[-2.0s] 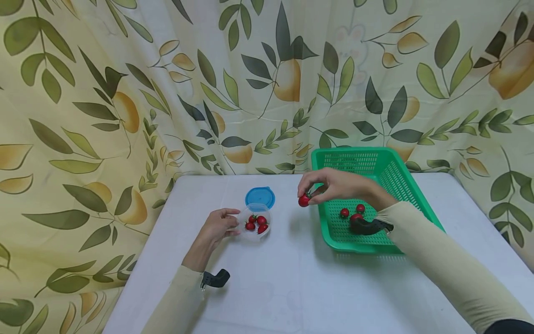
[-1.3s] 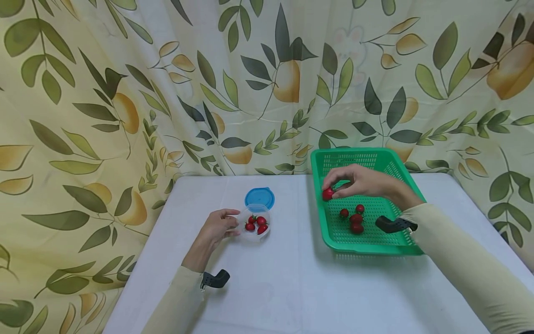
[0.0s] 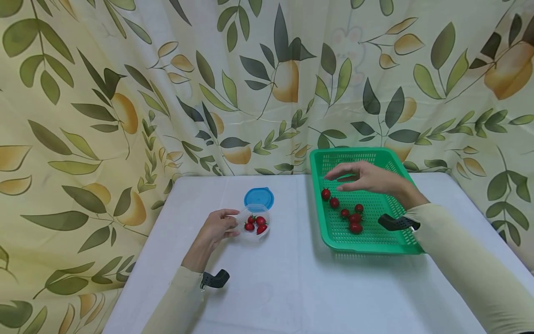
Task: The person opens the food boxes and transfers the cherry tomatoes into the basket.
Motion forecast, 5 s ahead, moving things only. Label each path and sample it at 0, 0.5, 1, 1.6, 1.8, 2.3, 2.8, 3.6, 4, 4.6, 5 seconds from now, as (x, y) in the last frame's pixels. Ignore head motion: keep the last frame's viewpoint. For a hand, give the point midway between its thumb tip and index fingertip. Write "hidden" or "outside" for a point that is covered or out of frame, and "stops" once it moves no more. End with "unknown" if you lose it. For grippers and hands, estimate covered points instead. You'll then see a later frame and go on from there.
oval red cherry tomato: (261, 229) (261, 229) (261, 229) (261, 229) (261, 229) (252, 229) (250, 230) (250, 226) (250, 223) (256, 219) (262, 215)
right hand: (341, 184) (315, 191) (285, 201) (261, 215) (259, 221) (260, 233) (259, 233) (258, 227) (259, 224) (265, 221) (270, 217)

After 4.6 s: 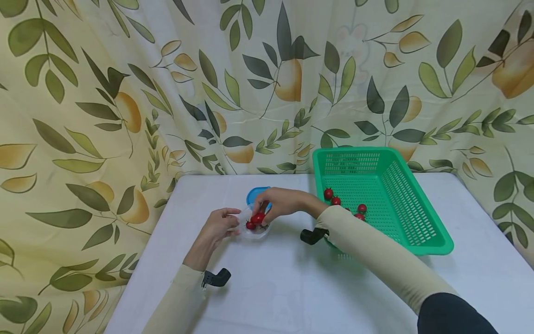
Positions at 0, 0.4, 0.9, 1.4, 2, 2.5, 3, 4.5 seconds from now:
oval red cherry tomato: (258, 218) (264, 215) (274, 211) (285, 208) (300, 203) (314, 200) (326, 197) (350, 192)
right hand: (267, 220) (273, 217) (282, 214) (293, 211) (308, 206) (321, 202) (333, 200) (358, 195)

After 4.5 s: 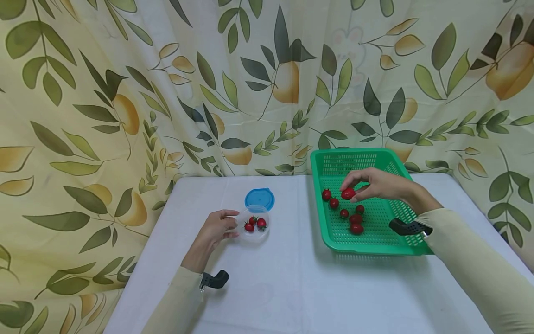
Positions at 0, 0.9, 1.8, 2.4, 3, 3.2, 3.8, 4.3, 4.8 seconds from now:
oval red cherry tomato: (348, 193) (338, 235) stops
red cherry tomato: (261, 224) (261, 224) (261, 224) (261, 224) (261, 224) (261, 224) (258, 230) (254, 231) (252, 231)
right hand: (356, 196) (340, 196) (294, 200) (272, 208) (260, 220) (257, 223) (258, 229) (261, 235) (259, 236)

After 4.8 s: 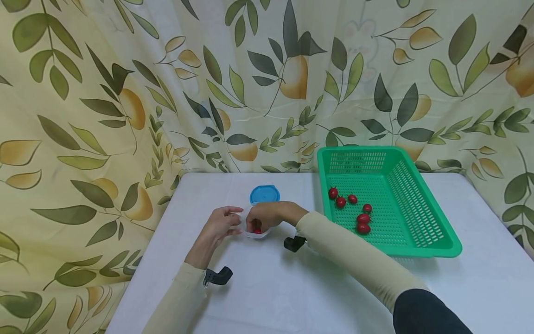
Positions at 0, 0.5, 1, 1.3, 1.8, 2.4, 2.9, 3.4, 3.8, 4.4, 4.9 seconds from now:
red cherry tomato: (257, 228) (256, 228) (256, 228) (257, 223) (263, 217) (278, 210) (297, 204) (312, 200) (324, 197) (339, 194) (347, 191)
right hand: (264, 234) (263, 234) (264, 230) (265, 224) (271, 219) (287, 210) (305, 206) (320, 201) (332, 199) (348, 196) (356, 192)

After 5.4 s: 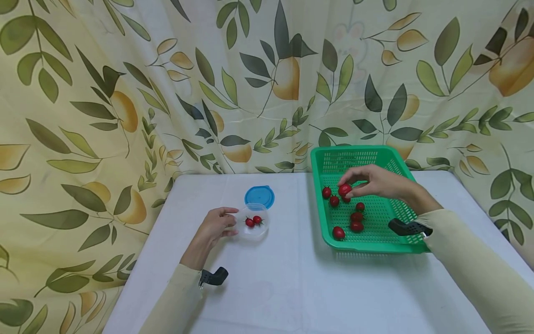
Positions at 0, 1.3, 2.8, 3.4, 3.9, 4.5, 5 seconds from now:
red cherry tomato: (345, 190) (342, 222) stops
right hand: (353, 190) (308, 192) (266, 211) (258, 223) (256, 225) (257, 229) (257, 232)

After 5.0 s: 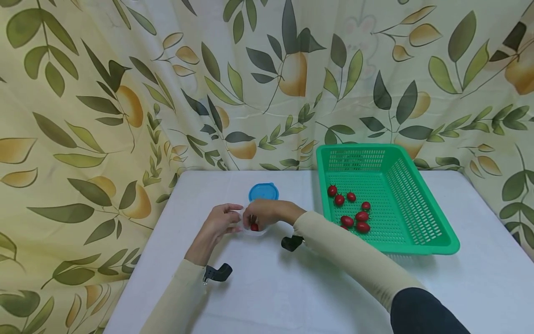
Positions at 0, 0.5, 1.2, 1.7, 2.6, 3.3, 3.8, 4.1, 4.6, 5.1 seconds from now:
red cherry tomato: (255, 226) (253, 226) (255, 220) (268, 212) (294, 206) (317, 200) (336, 198) (345, 198) (345, 207) (345, 207)
right hand: (261, 230) (261, 231) (263, 222) (276, 215) (302, 208) (324, 201) (344, 198) (353, 198) (359, 195) (334, 194)

